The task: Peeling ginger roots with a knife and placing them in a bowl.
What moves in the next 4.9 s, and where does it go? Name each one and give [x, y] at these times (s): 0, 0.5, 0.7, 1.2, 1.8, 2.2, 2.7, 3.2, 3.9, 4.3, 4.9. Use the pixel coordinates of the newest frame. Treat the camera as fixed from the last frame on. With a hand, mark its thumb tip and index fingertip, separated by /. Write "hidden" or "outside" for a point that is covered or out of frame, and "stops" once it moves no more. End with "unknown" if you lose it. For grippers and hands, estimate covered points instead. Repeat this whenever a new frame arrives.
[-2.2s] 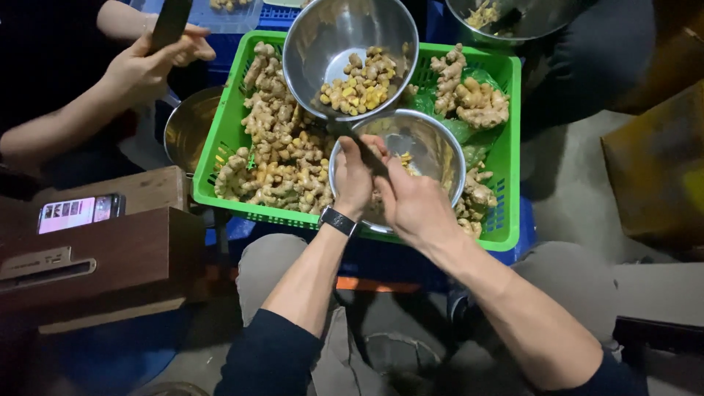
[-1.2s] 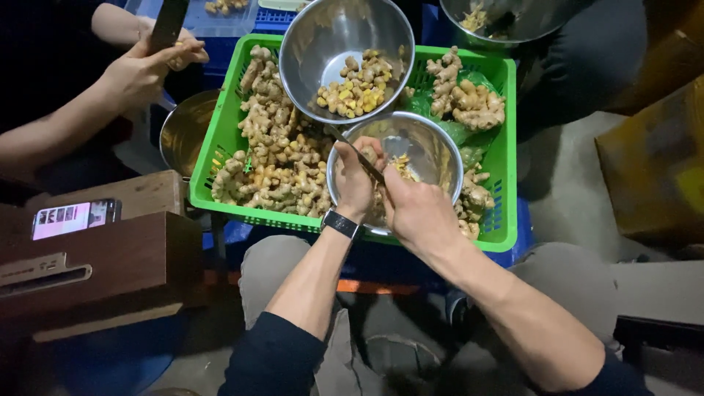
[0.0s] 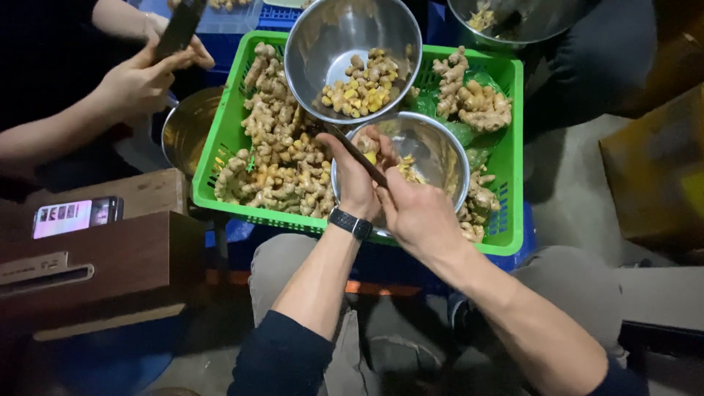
dark-bladed knife with wooden handle: [368, 166] [377, 151] [376, 161] [403, 134] [420, 136] [427, 140] [427, 137] [373, 155] [397, 149] [378, 160] [374, 166]
small partly peeled ginger piece: [370, 153] [367, 153] [365, 152] [367, 145] [382, 143] [375, 138] [373, 141] [363, 148] [376, 151] [383, 153] [374, 152]
left hand: [316, 137]/[379, 134] [321, 135]/[378, 132] [313, 138]/[372, 131] [323, 131]/[374, 127] [356, 145]/[385, 127] [351, 150]/[372, 122] [344, 122]/[377, 122] [322, 106]/[349, 118] [367, 119]/[396, 115] [341, 129]/[392, 144] [319, 135]/[379, 141]
right hand: [375, 196]/[387, 188] [377, 183]/[387, 178] [377, 185]/[387, 182] [403, 159]/[407, 183] [401, 153]/[424, 187] [398, 168]/[425, 185] [411, 176]/[422, 162] [382, 183]/[389, 177] [398, 175]/[400, 156] [389, 182]/[387, 172] [380, 190]/[385, 181]

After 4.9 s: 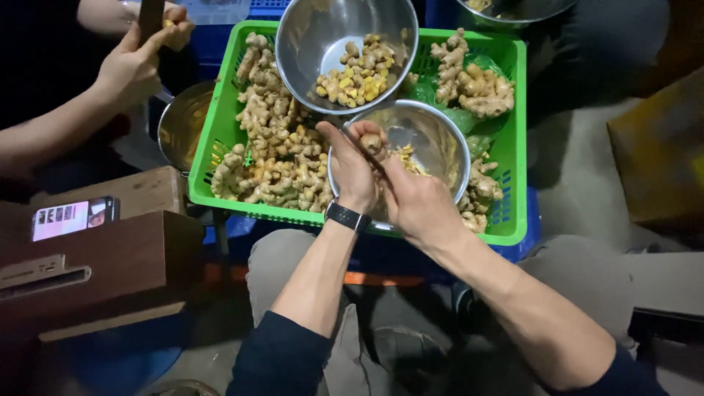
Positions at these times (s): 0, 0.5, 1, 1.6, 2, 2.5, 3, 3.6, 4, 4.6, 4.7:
dark-bladed knife with wooden handle: [371, 158] [359, 162] [368, 156] [367, 154] [369, 169] [369, 159] [368, 166] [373, 154] [379, 154] [377, 158] [381, 146]
left hand: [312, 127]/[376, 132] [301, 129]/[370, 128] [301, 120]/[375, 129] [300, 123]/[380, 129] [309, 126]/[386, 139] [307, 128]/[384, 130] [304, 131]/[383, 137] [317, 120]/[387, 125] [318, 124]/[392, 130] [302, 120]/[381, 120] [305, 117]/[390, 115]
right hand: [378, 183]/[383, 173] [376, 187]/[376, 172] [382, 183]/[384, 175] [392, 184]/[394, 179] [385, 194]/[392, 191] [390, 190]/[394, 185] [389, 194]/[394, 192] [386, 179]/[393, 179] [396, 180]/[398, 178] [393, 178]/[396, 180] [396, 168]/[400, 169]

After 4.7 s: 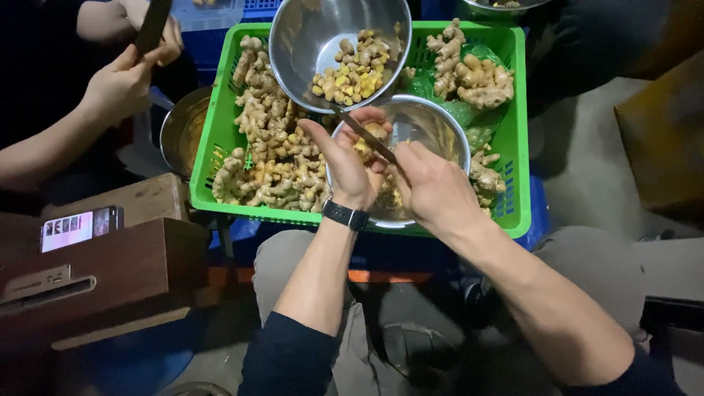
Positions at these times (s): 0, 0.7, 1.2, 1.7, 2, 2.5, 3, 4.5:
dark-bladed knife with wooden handle: [377, 145] [372, 161] [376, 152] [353, 161] [355, 157] [371, 161] [374, 158] [434, 121]
small partly peeled ginger piece: [370, 140] [366, 141] [362, 137] [346, 137] [359, 139] [363, 137] [367, 140] [394, 136]
left hand: [299, 120]/[385, 113] [315, 126]/[380, 131] [299, 132]/[378, 126] [278, 127]/[350, 122] [293, 128]/[364, 124] [299, 125]/[368, 120] [311, 126]/[369, 123] [383, 119]/[391, 97]
right hand: [394, 166]/[398, 167] [399, 188]/[393, 183] [397, 177]/[395, 175] [385, 187]/[385, 184] [394, 195]/[389, 183] [397, 186]/[396, 176] [392, 179]/[392, 169] [416, 141]/[430, 155]

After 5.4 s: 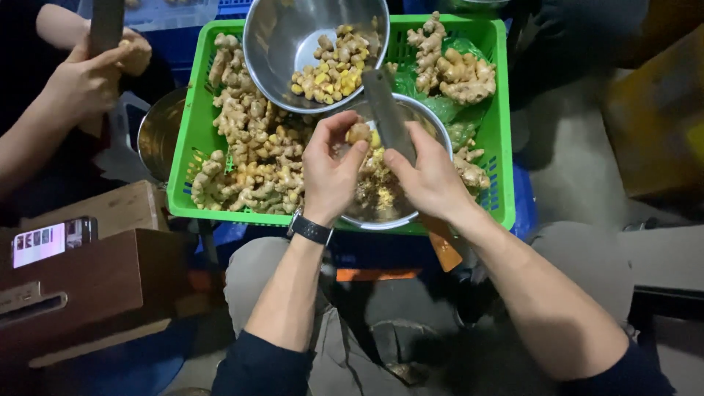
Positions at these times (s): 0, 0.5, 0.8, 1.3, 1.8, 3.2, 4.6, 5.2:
dark-bladed knife with wooden handle: [393, 128] [381, 141] [373, 139] [375, 141] [376, 141] [372, 142] [387, 138] [388, 145]
small partly peeled ginger piece: [363, 135] [358, 149] [360, 149] hidden hidden hidden hidden hidden
left hand: [364, 141]/[351, 111] [335, 123]/[372, 119] [349, 107]/[369, 109] [362, 113]/[376, 128] [360, 116]/[363, 136] [343, 116]/[372, 148] [358, 122]/[374, 143] [370, 114]/[374, 144]
right hand: [388, 156]/[387, 134] [378, 159]/[373, 160] [378, 163]/[392, 163] [379, 162]/[392, 163] [385, 163]/[397, 167] [379, 160]/[396, 164] [390, 161]/[386, 145] [386, 170]/[383, 148]

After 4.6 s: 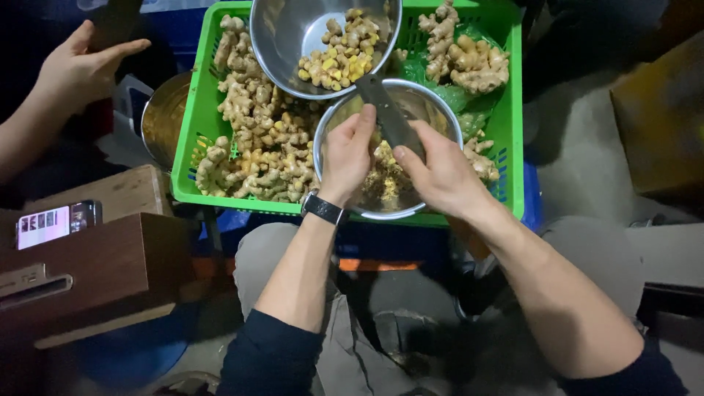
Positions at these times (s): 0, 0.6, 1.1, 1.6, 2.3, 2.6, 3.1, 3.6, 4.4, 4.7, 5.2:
dark-bladed knife with wooden handle: [396, 128] [397, 135] [399, 133] [406, 124] [383, 125] [379, 134] [383, 135] [409, 120] [382, 130] [373, 139] [377, 125]
left hand: [367, 110]/[382, 133] [380, 103]/[383, 134] [383, 113]/[379, 137] [355, 99]/[380, 118] [368, 100]/[373, 124] [365, 90]/[383, 120] [367, 104]/[370, 135] [355, 118]/[360, 124] [356, 99]/[372, 109] [349, 106]/[382, 129] [356, 103]/[370, 130]
right hand: [399, 151]/[394, 135] [395, 161]/[392, 138] [402, 162]/[399, 132] [409, 147]/[405, 140] [398, 149]/[389, 126] [383, 158]/[379, 128] [383, 164]/[381, 135] [412, 148]/[407, 120] [387, 156]/[387, 139] [380, 160]/[386, 151] [402, 152]/[400, 148]

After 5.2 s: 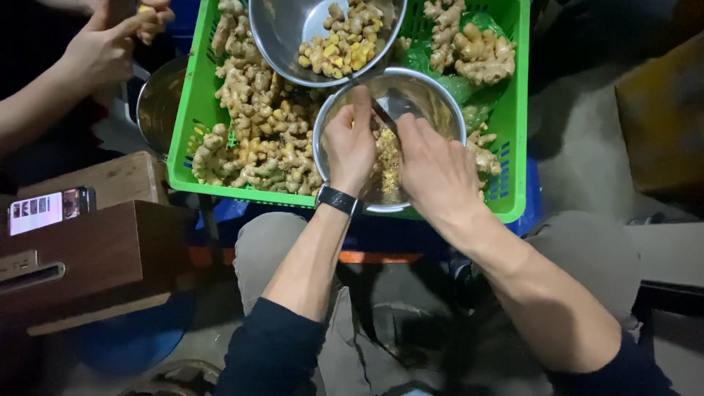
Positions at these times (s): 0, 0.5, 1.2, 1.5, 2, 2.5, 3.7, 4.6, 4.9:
dark-bladed knife with wooden handle: [383, 116] [383, 127] [381, 129] [381, 125] [392, 109] [409, 105] [378, 129] [377, 121] [367, 124]
small partly peeled ginger piece: hidden hidden hidden hidden [359, 119] [358, 125] [357, 139] [352, 131] [360, 120]
left hand: [362, 93]/[375, 121] [365, 94]/[385, 111] [363, 94]/[377, 114] [365, 86]/[375, 111] [332, 86]/[362, 103] [342, 98]/[365, 100] [309, 101]/[391, 111] [299, 101]/[386, 101] [311, 90]/[376, 95]
right hand: [407, 144]/[405, 140] [392, 145]/[399, 144] [387, 147]/[394, 144] [397, 140]/[398, 146] [403, 140]/[404, 132] [413, 136]/[407, 120] [384, 153]/[387, 139] [382, 151]/[392, 150] [382, 152]/[390, 147]

